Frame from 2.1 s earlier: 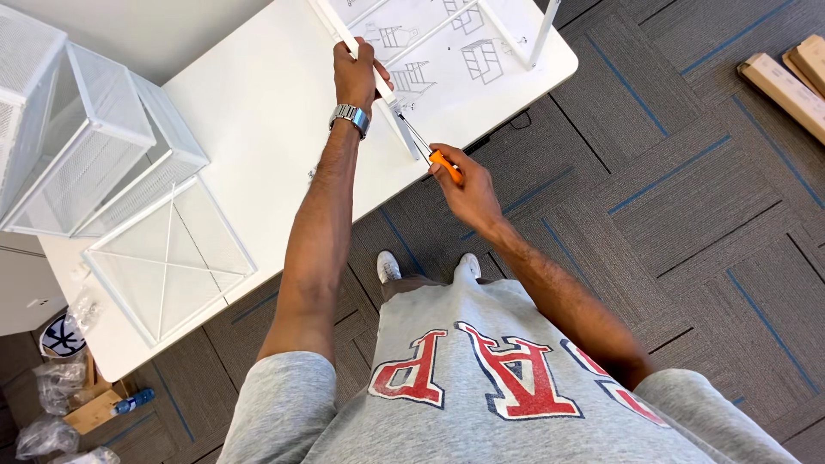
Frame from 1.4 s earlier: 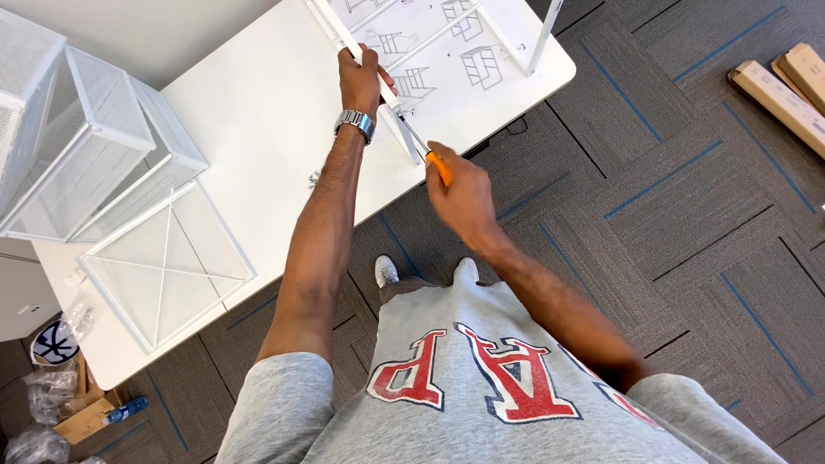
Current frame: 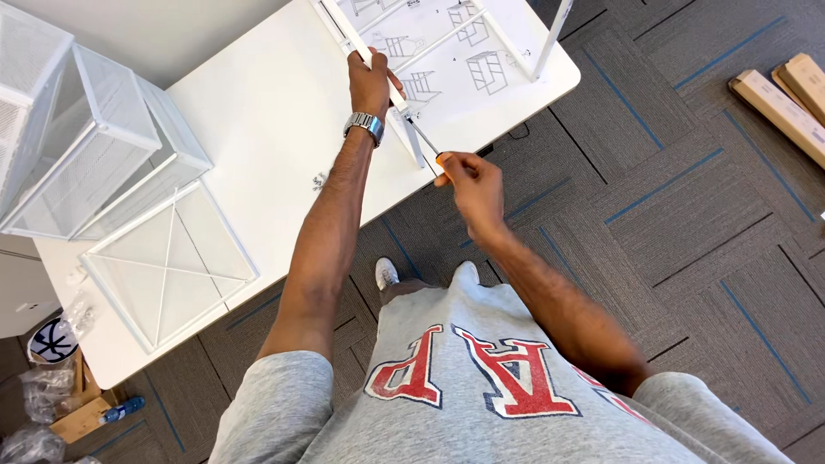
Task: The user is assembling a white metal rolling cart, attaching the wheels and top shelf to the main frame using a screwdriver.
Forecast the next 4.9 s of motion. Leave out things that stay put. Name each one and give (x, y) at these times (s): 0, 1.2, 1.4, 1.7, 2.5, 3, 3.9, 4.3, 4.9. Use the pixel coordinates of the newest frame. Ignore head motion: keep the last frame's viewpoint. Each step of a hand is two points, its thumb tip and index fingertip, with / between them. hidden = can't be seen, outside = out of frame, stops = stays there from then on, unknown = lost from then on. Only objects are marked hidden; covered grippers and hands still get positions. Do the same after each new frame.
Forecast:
right hand: (446, 155)/(441, 154) (440, 158)/(442, 147) (449, 154)/(441, 152) (439, 166)/(441, 148) (446, 160)/(447, 144) (444, 153)/(426, 162) (433, 168)/(446, 153) (443, 157)/(439, 151) (443, 161)/(443, 147)

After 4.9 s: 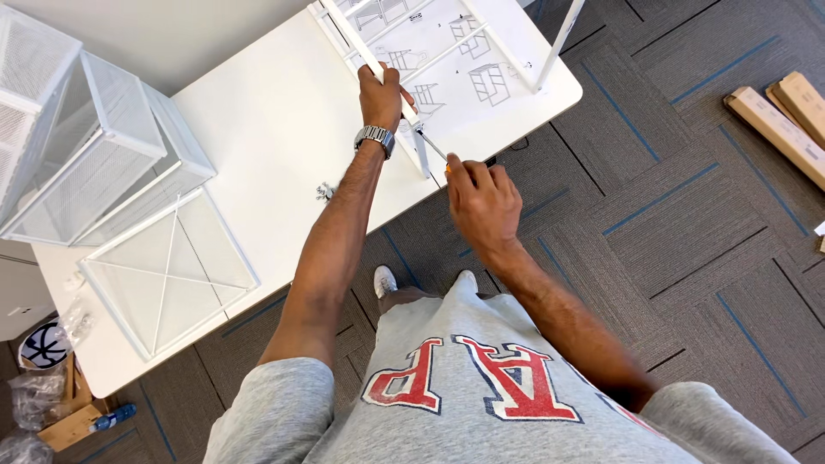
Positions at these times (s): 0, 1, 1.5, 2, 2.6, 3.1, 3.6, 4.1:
right hand: (450, 171)/(451, 158) (446, 163)/(455, 155) (453, 160)/(445, 173) (449, 173)/(453, 160) (454, 166)/(448, 171) (442, 174)/(447, 160) (452, 163)/(438, 169) (444, 172)/(452, 159)

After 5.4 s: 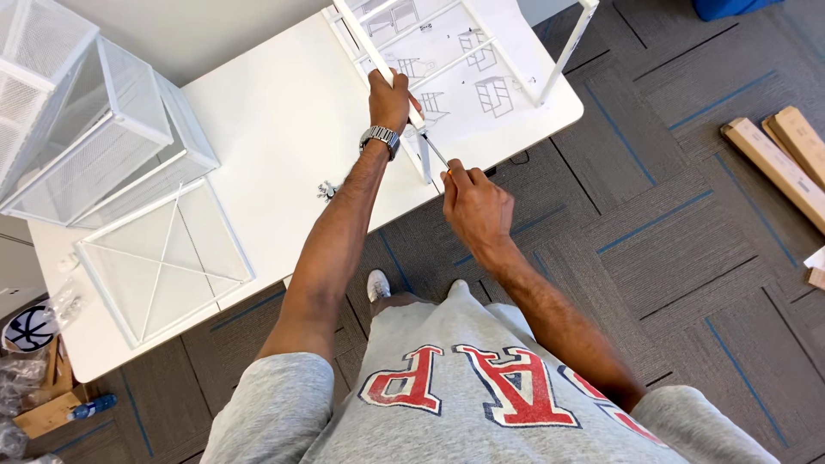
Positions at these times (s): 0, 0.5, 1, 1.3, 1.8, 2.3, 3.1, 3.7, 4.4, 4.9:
orange-handled screwdriver: (447, 166) (449, 177) (452, 171) (446, 177) (445, 173) (494, 173) outside (448, 44) (390, 105) (408, 100)
white metal cart frame: (449, 43) (438, 23) (431, 14) (428, 17) (430, 8) (444, 7) (435, 16) (314, 77) (263, 120) (270, 119)
left hand: (399, 76)/(397, 81) (402, 83)/(396, 83) (404, 81)/(399, 82) (405, 80)/(397, 80) (402, 79)/(396, 79) (394, 83)/(390, 84) (362, 83)/(367, 90) (236, 143)/(237, 156) (208, 186)/(213, 181) (205, 188)/(199, 184)
right hand: (448, 176)/(453, 165) (454, 172)/(445, 175) (455, 188)/(456, 174) (436, 180)/(448, 172) (450, 170)/(441, 179) (490, 166)/(482, 174) outside/(551, 7) (427, 53)/(448, 72) (374, 114)/(377, 118) (390, 108)/(394, 115)

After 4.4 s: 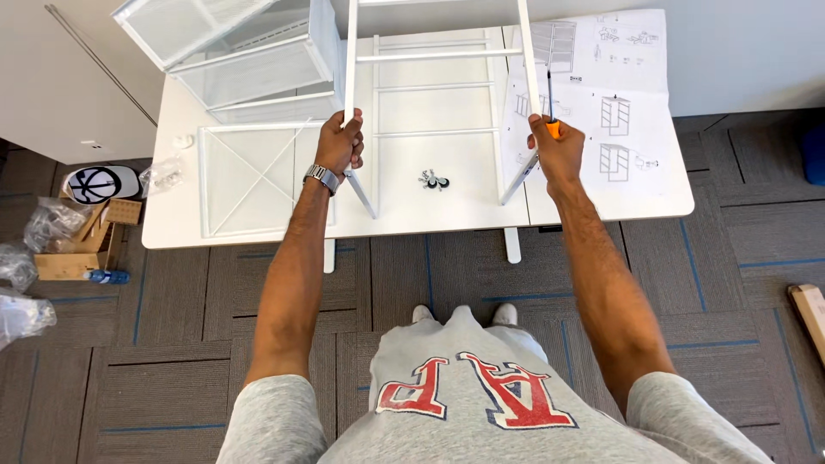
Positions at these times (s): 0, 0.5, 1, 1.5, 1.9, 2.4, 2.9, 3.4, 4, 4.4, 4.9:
orange-handled screwdriver: (552, 119) (569, 121) (558, 124) (556, 126) (558, 132) (562, 134) (562, 140) (561, 137) (555, 106) (556, 101) (561, 110)
left hand: (357, 121)/(361, 118) (353, 121)/(346, 116) (358, 118)/(343, 106) (357, 117)/(367, 124) (358, 124)/(364, 125) (356, 122)/(365, 132) (363, 130)/(365, 133) (364, 127)/(366, 131) (359, 105)/(361, 114) (355, 98)/(358, 104) (350, 115)/(356, 120)
right hand: (535, 120)/(532, 125) (550, 121)/(546, 129) (541, 124)/(534, 130) (542, 120)/(531, 131) (557, 120)/(536, 131) (547, 130)/(534, 132) (546, 135)/(535, 144) (547, 150)/(534, 139) (544, 98)/(533, 111) (539, 94)/(527, 105) (538, 109)/(535, 125)

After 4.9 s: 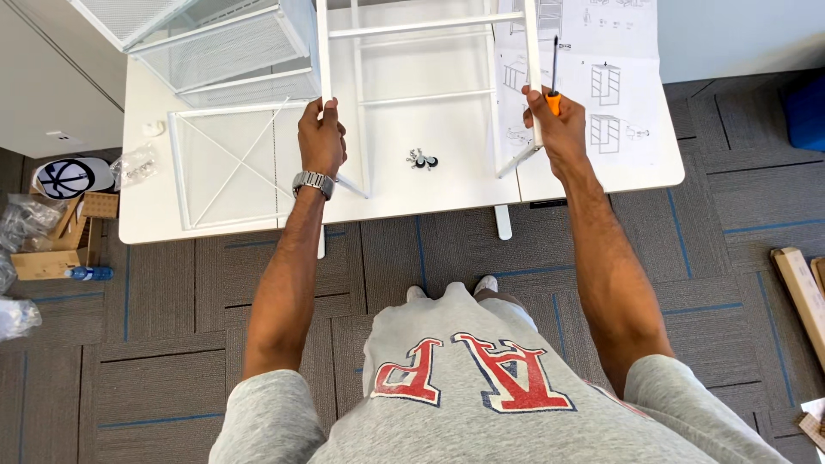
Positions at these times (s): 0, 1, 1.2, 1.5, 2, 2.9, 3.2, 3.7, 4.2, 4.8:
orange-handled screwdriver: (553, 90) (536, 121) (532, 121) (527, 123) (512, 145) (527, 170) (562, 136) (565, 108) (492, 160) (492, 134)
white metal cart frame: (425, 59) (419, 17) (422, 17) (424, 3) (428, 6) (435, 59) (429, 50) (442, 41) stops
left hand: (332, 101)/(338, 106) (329, 138)/(339, 135) (331, 139)/(340, 135) (339, 137)/(343, 133) (362, 171)/(354, 155) (354, 190)/(353, 165) (320, 136)/(340, 121) (345, 120)/(373, 124) (279, 12)/(289, 6) outside
right hand: (530, 90)/(527, 106) (513, 142)/(520, 119) (511, 142)/(518, 119) (506, 140)/(516, 121) (498, 160)/(508, 151) (525, 178)/(519, 163) (542, 130)/(546, 120) (544, 99)/(551, 95) (473, 158)/(469, 153) (474, 117)/(477, 105)

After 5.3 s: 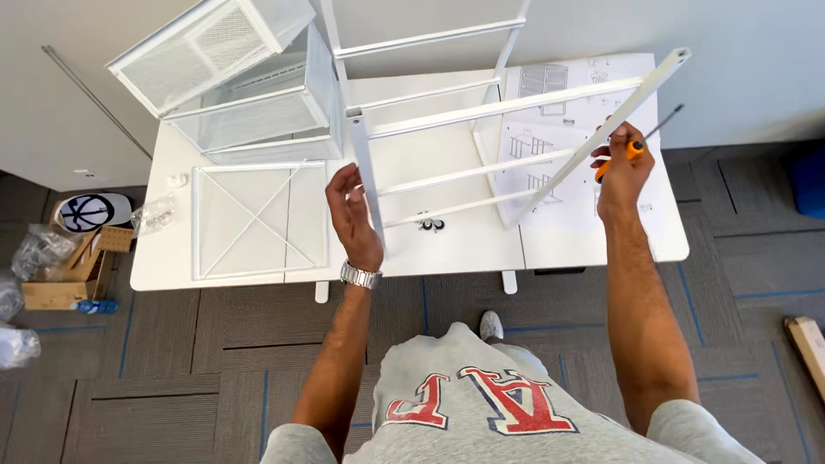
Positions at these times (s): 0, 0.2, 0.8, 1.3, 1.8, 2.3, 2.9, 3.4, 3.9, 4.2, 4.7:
orange-handled screwdriver: (637, 146) (626, 118) (552, 17) (561, 5) (580, 20) (607, 201) (368, 259) (361, 257) (361, 258) (365, 258) (375, 253)
white mesh top shelf with X brace: (255, 217) (255, 217) (255, 217) (255, 217) (255, 217) (255, 217) (255, 217) (259, 236) (263, 240) (266, 238) (282, 229)
left hand: (349, 190)/(350, 168) (373, 199)/(340, 185) (472, 195)/(464, 189) (464, 186)/(426, 156) (445, 168)/(430, 155) (353, 254)/(356, 250) (209, 256)/(193, 248) (227, 265)/(218, 266) (250, 278)/(221, 276) (251, 279)/(217, 263) (266, 269)/(258, 268)
right hand: (624, 131)/(612, 125) (606, 97)/(597, 95) (532, 20)/(526, 1) (540, 8)/(537, 9) (569, 18)/outside (594, 195)/(590, 190) (349, 260)/(358, 259) (344, 258)/(353, 260) (344, 272)/(355, 262) (349, 273)/(359, 261) (363, 264)/(370, 256)

